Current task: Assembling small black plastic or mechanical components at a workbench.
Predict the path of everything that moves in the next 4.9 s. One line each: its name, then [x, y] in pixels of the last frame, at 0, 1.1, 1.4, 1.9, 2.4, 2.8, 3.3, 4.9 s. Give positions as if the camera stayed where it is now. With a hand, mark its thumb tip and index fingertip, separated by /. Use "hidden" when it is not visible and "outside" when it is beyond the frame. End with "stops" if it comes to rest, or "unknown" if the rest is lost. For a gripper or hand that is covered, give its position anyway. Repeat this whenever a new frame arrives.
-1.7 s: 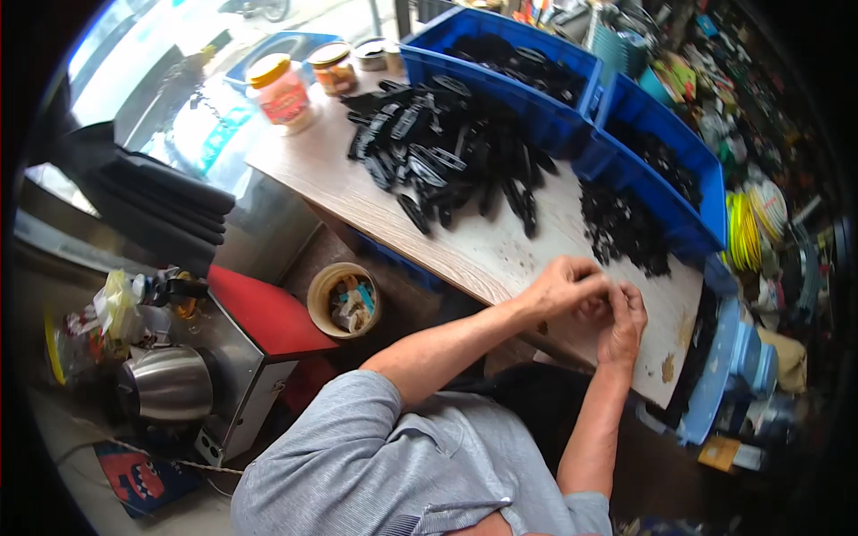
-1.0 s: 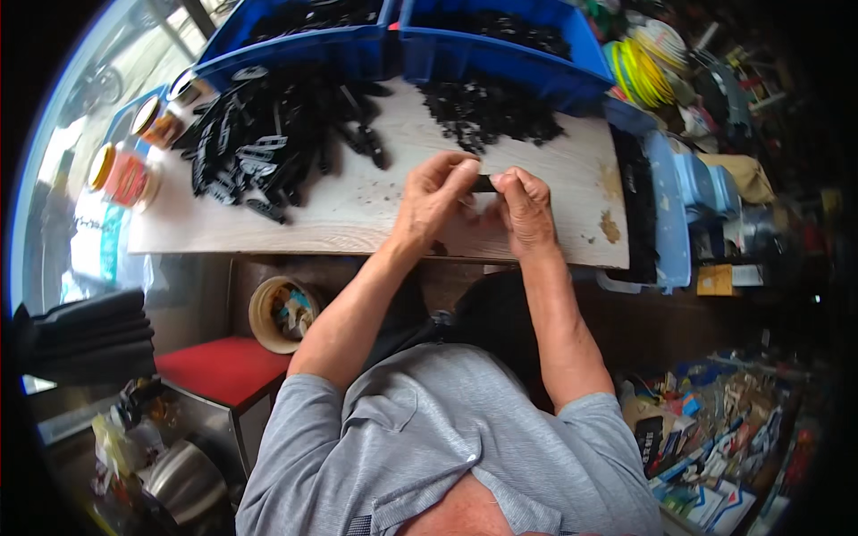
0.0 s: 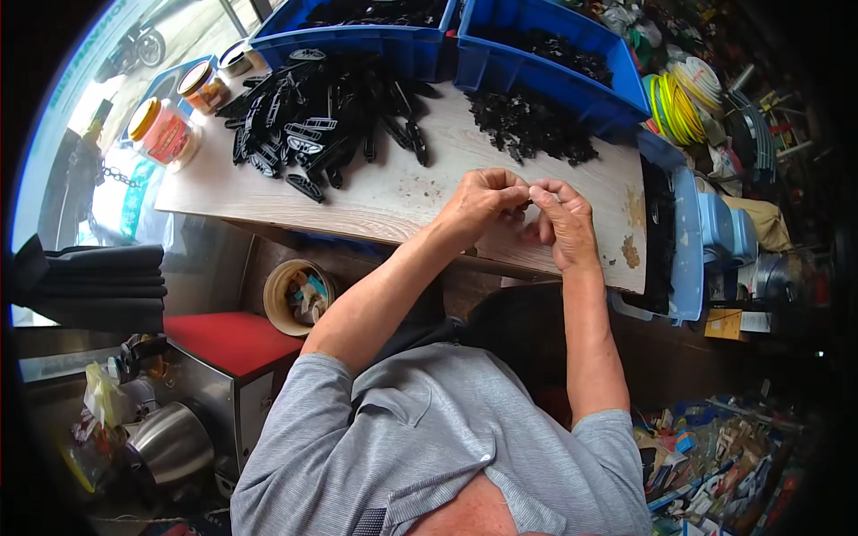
black oval plastic clip body: [418, 145] [413, 131] [442, 148] [480, 183] [510, 198] [527, 202] [526, 207] hidden
left hand: [527, 191]/[526, 195] [450, 168]/[457, 150] [442, 186]/[456, 163] [458, 193]/[470, 174] [516, 211]/[514, 197] [525, 197]/[524, 199] [519, 197]/[521, 200] [512, 190]/[511, 175]
right hand: [536, 190]/[533, 189] [543, 195]/[543, 196] [545, 193]/[544, 195] [546, 193]/[544, 194] [542, 195]/[541, 191] [538, 198]/[539, 191] [534, 196]/[539, 218] [534, 195]/[536, 197]

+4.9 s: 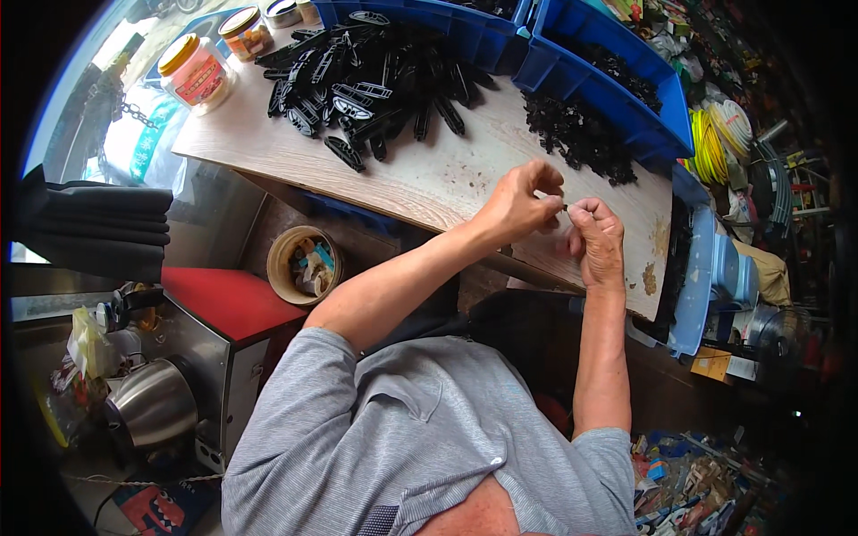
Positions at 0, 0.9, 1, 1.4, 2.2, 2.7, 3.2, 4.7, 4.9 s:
black oval plastic clip body: [450, 117] [511, 155] [512, 155] [508, 155] [547, 207] [559, 208] [561, 212] hidden hidden
left hand: [554, 197]/[554, 182] [496, 162]/[511, 143] [496, 165]/[509, 147] [489, 164]/[498, 148] [551, 217]/[547, 204] [555, 198]/[552, 204] [556, 197]/[555, 199] [546, 199]/[542, 192] [483, 171]/[484, 151]
right hand: [574, 207]/[574, 209] [584, 206]/[582, 208] [584, 205]/[582, 208] [583, 205]/[581, 206] [579, 205]/[579, 203] [569, 203]/[570, 202] [570, 203]/[565, 224] [557, 195]/[556, 194] [561, 197]/[561, 199]

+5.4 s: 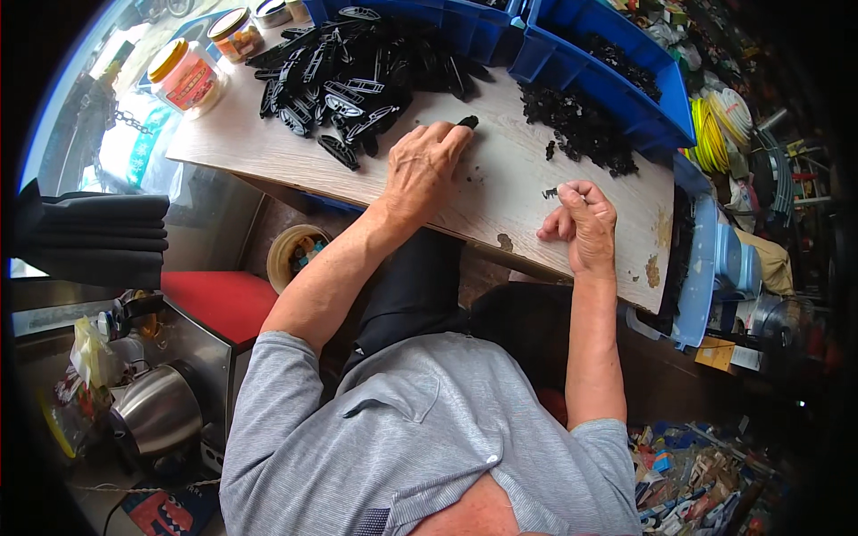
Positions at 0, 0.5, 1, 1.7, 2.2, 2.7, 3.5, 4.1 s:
black oval plastic clip body: [464, 125] [473, 134] [507, 170] [543, 186] [553, 187] [558, 194] hidden hidden
small black toothed insert: [551, 193] [552, 193] [555, 190] [573, 189] [568, 187] hidden hidden hidden
left hand: [454, 154]/[464, 137] [464, 144]/[458, 132] [496, 171]/[488, 164] [542, 199]/[543, 182] [563, 194]/[562, 190] [550, 184]/[550, 189] [543, 158]/[549, 152] [575, 204]/[572, 207]
right hand: [564, 187]/[564, 190] [566, 187]/[565, 190] [567, 186]/[567, 189] [585, 191]/[581, 186] [579, 190]/[579, 186] [566, 187]/[560, 200] [670, 216]/[658, 218] [595, 201]/[585, 198]

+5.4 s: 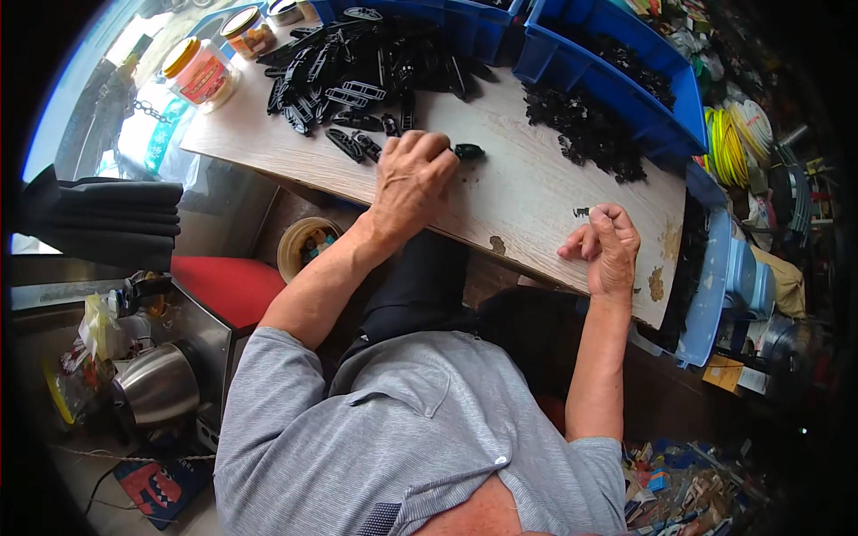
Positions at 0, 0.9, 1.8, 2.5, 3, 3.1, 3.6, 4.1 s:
black oval plastic clip body: [465, 153] [562, 208] [572, 218] hidden hidden hidden hidden hidden
small black toothed insert: hidden hidden hidden hidden hidden hidden [562, 170] [564, 198]
left hand: [442, 174]/[455, 160] [569, 219]/[569, 205] [566, 205]/[567, 206] [555, 150]/[560, 140] [563, 158]/[563, 153] [557, 161]/[560, 156] [553, 169]/[549, 167] [555, 198]/[551, 197]
right hand: [595, 210]/[592, 212] [589, 208]/[588, 204] [582, 208]/[582, 229] [690, 232]/[674, 240] [631, 203]/[631, 216] [628, 202]/[627, 215] [595, 195]/[594, 199] [571, 197]/[571, 196]

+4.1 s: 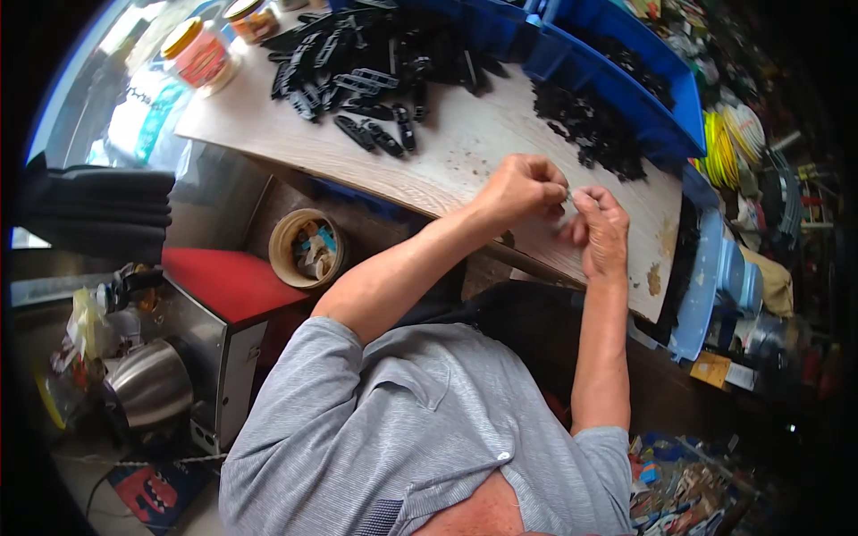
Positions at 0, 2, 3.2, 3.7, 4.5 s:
black oval plastic clip body: [383, 138] [551, 200] hidden hidden hidden
left hand: [562, 193]/[558, 191] [545, 190]/[541, 195] [550, 143]/[552, 140] [565, 195]/[564, 199] [473, 158]/[462, 137]
right hand: [577, 193]/[576, 192] [565, 194]/[563, 191] [642, 209]/[636, 211] [579, 196]/[576, 194] [582, 204]/[578, 204]

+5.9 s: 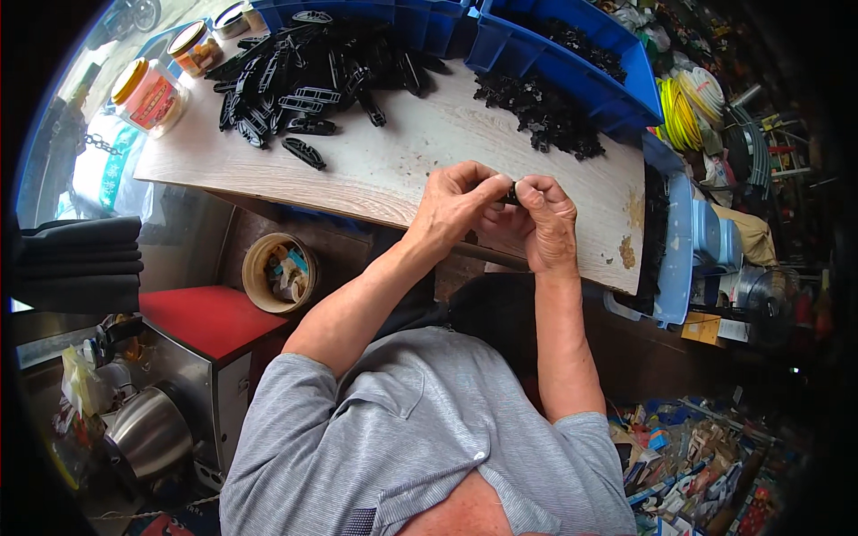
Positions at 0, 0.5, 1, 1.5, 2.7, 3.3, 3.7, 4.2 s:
black oval plastic clip body: [509, 194] [512, 197] [640, 202] hidden hidden hidden hidden hidden
black oval plastic clip body: [304, 153] [304, 153] [304, 153] [304, 153] [304, 153] [339, 153] [332, 139] [353, 152]
small black toothed insert: hidden hidden hidden [536, 165] [523, 190] stops
left hand: [506, 185]/[504, 187] [502, 185]/[501, 192] [523, 134]/[520, 129] [521, 158]/[523, 159] [415, 183]/[423, 158] [326, 156]/[323, 149] [323, 154]/[320, 143] [347, 160]/[334, 146]
right hand: [526, 186]/[525, 182] [520, 188]/[518, 209] [652, 200]/[635, 209] [557, 169]/[552, 172] [537, 186]/[533, 186] [538, 181]/[535, 184] stops

